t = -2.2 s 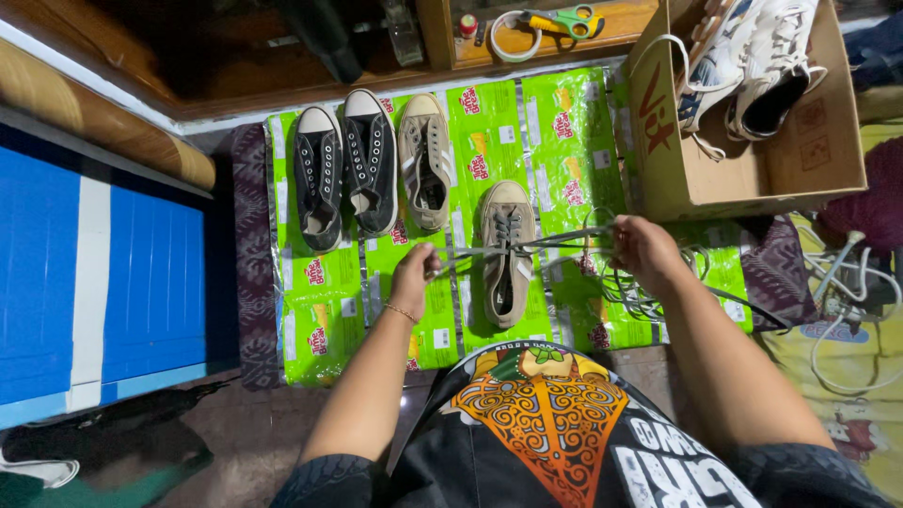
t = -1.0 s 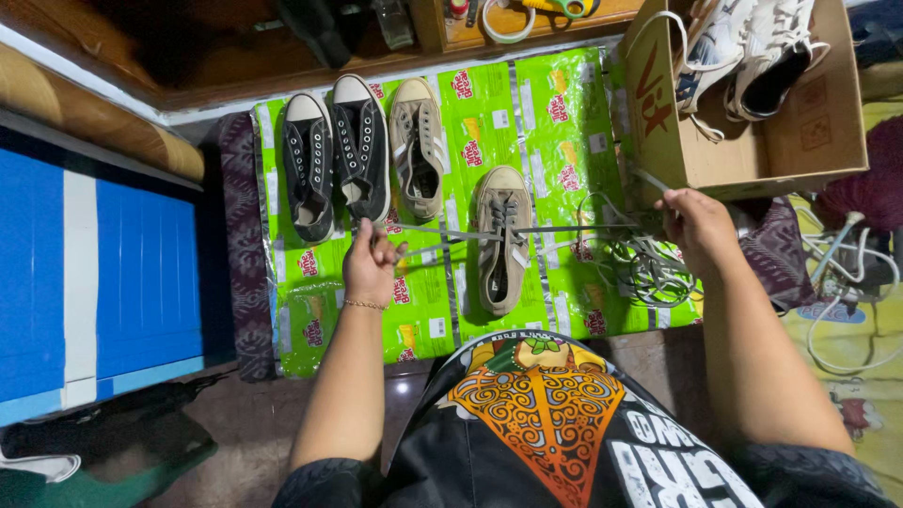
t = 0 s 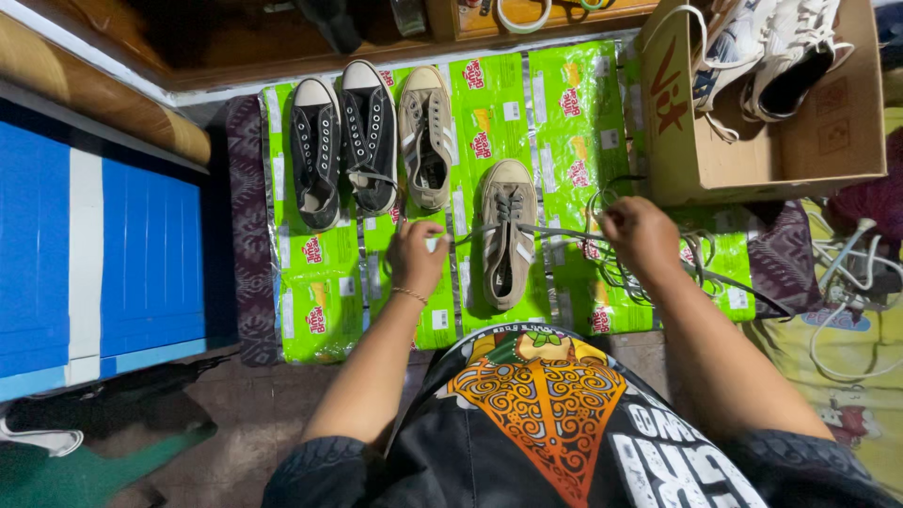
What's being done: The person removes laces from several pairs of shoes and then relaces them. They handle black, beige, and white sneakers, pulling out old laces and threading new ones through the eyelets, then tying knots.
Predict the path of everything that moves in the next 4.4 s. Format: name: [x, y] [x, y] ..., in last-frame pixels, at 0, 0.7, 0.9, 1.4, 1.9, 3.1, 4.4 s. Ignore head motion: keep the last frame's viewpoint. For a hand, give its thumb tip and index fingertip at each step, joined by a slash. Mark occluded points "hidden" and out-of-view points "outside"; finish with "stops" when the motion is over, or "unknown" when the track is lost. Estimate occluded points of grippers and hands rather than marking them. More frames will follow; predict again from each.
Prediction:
left hand: [444, 239]/[438, 233] [496, 232]/[496, 229] [498, 237]/[498, 228] [485, 229]/[485, 223] [491, 237]/[491, 228] [471, 218]/[470, 231] [491, 233]/[488, 225]
right hand: [602, 218]/[610, 214] [516, 236]/[518, 224] [515, 231]/[520, 221] [530, 235]/[530, 224] [525, 235]/[527, 225] [552, 222]/[552, 213] [518, 231]/[512, 215]

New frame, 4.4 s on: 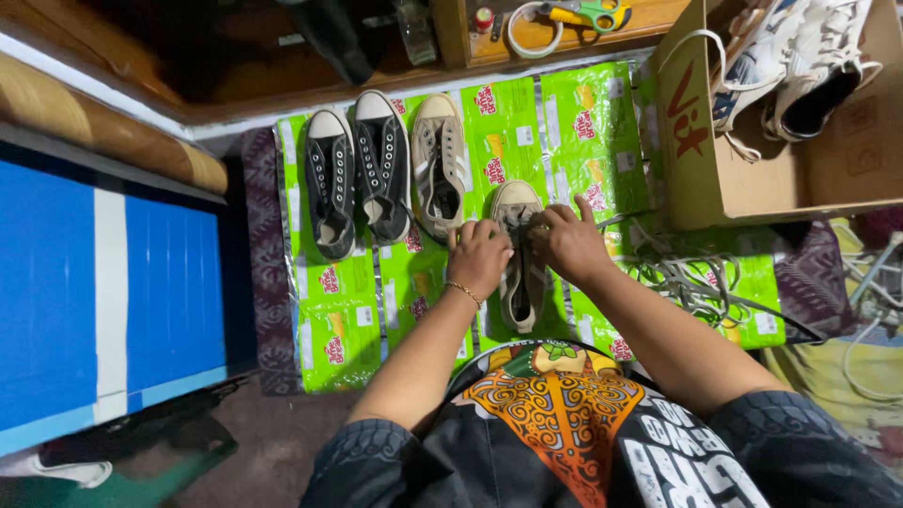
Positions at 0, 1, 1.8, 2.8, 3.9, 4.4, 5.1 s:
left hand: [511, 255]/[508, 246] [491, 251]/[486, 228] [398, 246]/[394, 244] [506, 236]/[509, 233] [490, 241]/[491, 236] [510, 247]/[503, 244] [504, 249]/[491, 250]
right hand: [539, 253]/[532, 236] [546, 243]/[541, 220] [632, 232]/[635, 233] [525, 237]/[526, 227] [548, 226]/[551, 223] [528, 238]/[536, 232] [546, 223]/[559, 232]

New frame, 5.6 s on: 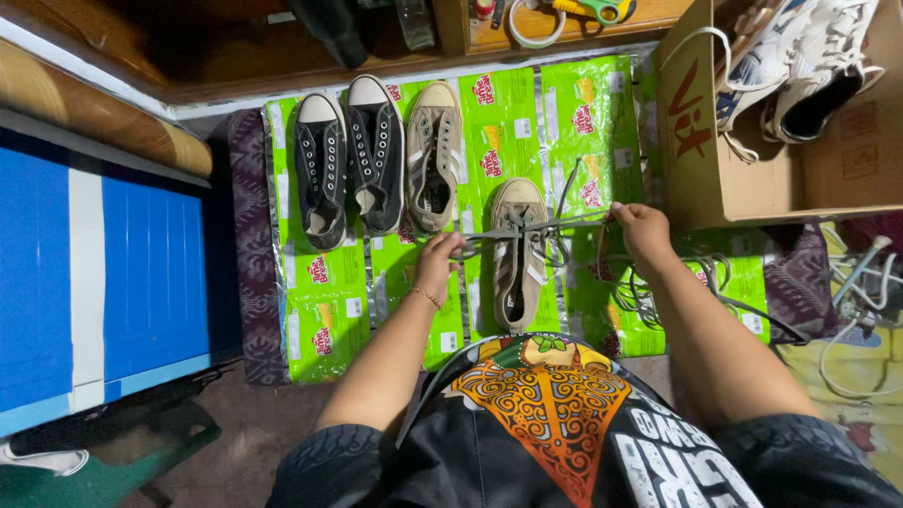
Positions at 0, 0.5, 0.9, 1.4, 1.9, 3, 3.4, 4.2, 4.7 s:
gray shoelace: [521, 231] [519, 230] [521, 230] [521, 230] [530, 226] [523, 231] [516, 233] [493, 238] [505, 229]
left hand: [457, 232]/[461, 237] [511, 247]/[509, 236] [468, 237]/[461, 235] [505, 243]/[504, 228] [479, 237]/[475, 233] [469, 235]/[473, 235] [471, 241]/[475, 243] [371, 252]/[374, 252] [438, 269]/[428, 268]
right hand: [612, 205]/[608, 221] [532, 239]/[530, 226] [597, 212]/[600, 208] [547, 236]/[542, 217] [591, 215]/[595, 208] [606, 215]/[611, 210] [520, 273]/[535, 263] [524, 262]/[538, 267] [524, 242]/[533, 239]

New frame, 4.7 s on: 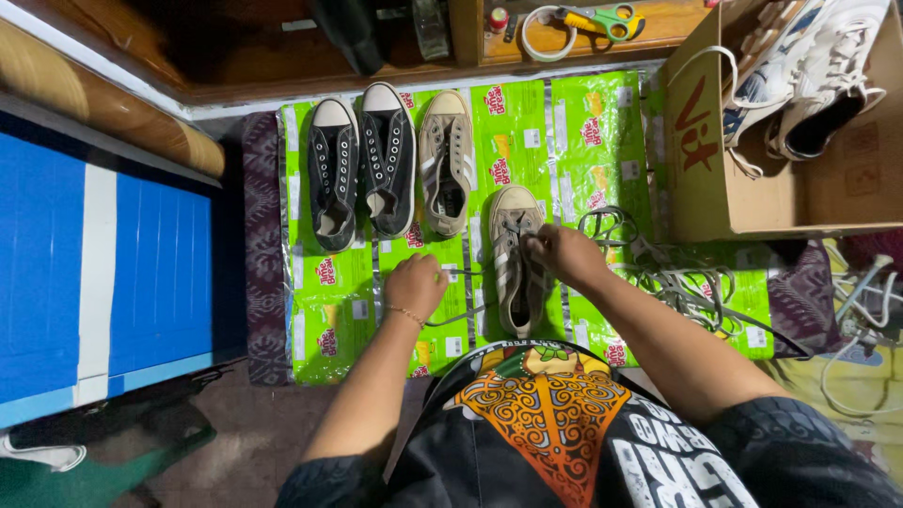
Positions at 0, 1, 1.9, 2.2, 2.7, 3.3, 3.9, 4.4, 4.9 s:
left hand: [444, 272]/[434, 271] [501, 228]/[498, 221] [492, 229]/[500, 227] [513, 248]/[503, 247] [460, 240]/[470, 238] [447, 233]/[450, 240] [404, 230]/[411, 237] [377, 233]/[384, 239] [351, 238]/[360, 246]
right hand: [531, 247]/[540, 245] [538, 231]/[536, 219] [566, 213]/[555, 219] [544, 242]/[550, 236] [577, 214]/[571, 223] [562, 216]/[559, 225] [632, 209]/[623, 213] [673, 201]/[666, 206] [692, 204]/[686, 212]

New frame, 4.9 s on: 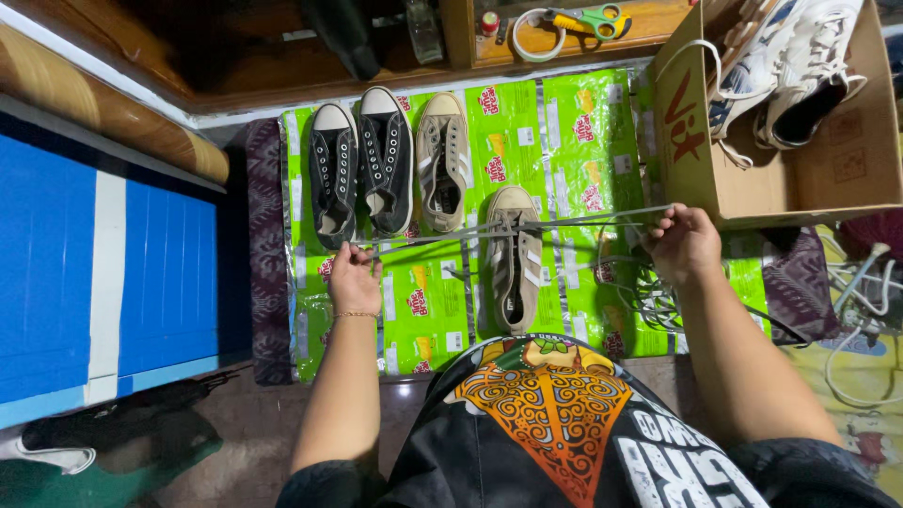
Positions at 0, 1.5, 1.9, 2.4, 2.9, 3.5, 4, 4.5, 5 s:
gray shoelace: [512, 226] [519, 225] [527, 228] [525, 234] [505, 224] [525, 234] [561, 260] [686, 256] [695, 244]
left hand: [346, 247]/[355, 254] [332, 244]/[339, 245] [350, 249]/[352, 253] [391, 265]/[373, 266] [518, 275]/[494, 225] [500, 267]/[512, 223] [517, 274]/[512, 216] stops
right hand: [679, 205]/[673, 213] [746, 180]/[740, 189] [794, 181]/[783, 188] [663, 255]/[675, 242] [521, 237]/[524, 224] [513, 269]/[516, 267] [594, 299]/[617, 305] outside outside

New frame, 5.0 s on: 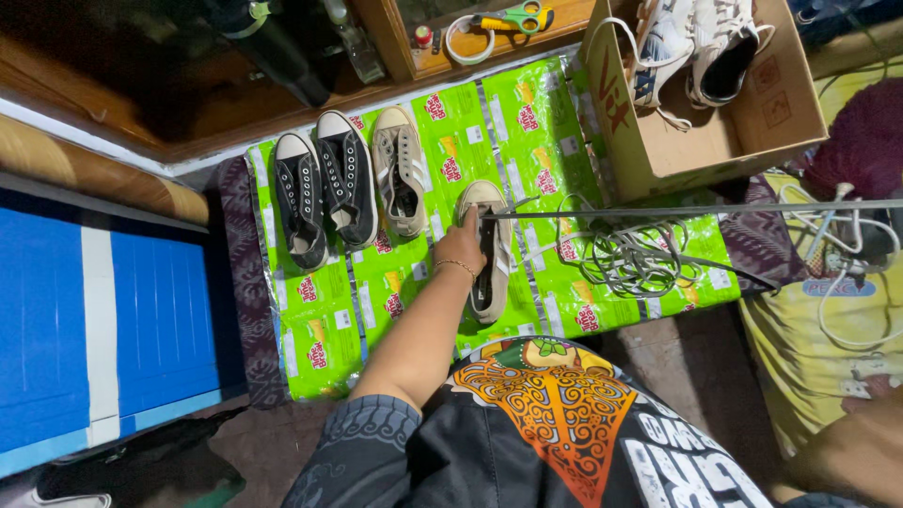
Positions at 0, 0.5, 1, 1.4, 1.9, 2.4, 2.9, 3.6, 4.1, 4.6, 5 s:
beige sneaker with white stripes: [487, 251] [487, 250] [485, 251] [483, 251] [486, 250] [488, 235] [456, 145] [462, 144] [445, 151] [435, 145] [437, 137]
gray shoelace: [649, 212] [576, 240] [505, 226] [515, 231] [562, 252] [592, 236] [591, 236] [573, 237] stops
white and navy laced sneaker: [724, 45] [724, 45] [724, 45] [724, 45] [724, 45] [724, 45] [724, 45] [748, 20] [741, 22] [782, 45] [642, 101]
left hand: [483, 260]/[471, 206] [475, 253]/[470, 205] [476, 249]/[470, 207] [467, 243]/[473, 206] [475, 254]/[469, 205] [464, 240]/[460, 226] [429, 157]/[427, 142] [481, 216]/[476, 184] [450, 228]/[464, 201] [442, 217]/[455, 189] [451, 218]/[463, 194]
right hand: [898, 232]/[874, 252] [680, 219]/[698, 239] [487, 247]/[502, 225] [483, 263]/[492, 260] [584, 280]/[593, 284] [642, 263]/[652, 254] [633, 247]/[634, 243] [742, 42]/[735, 60] [735, 39]/[739, 51] [806, 23]/[777, 25] [682, 150]/[677, 163]

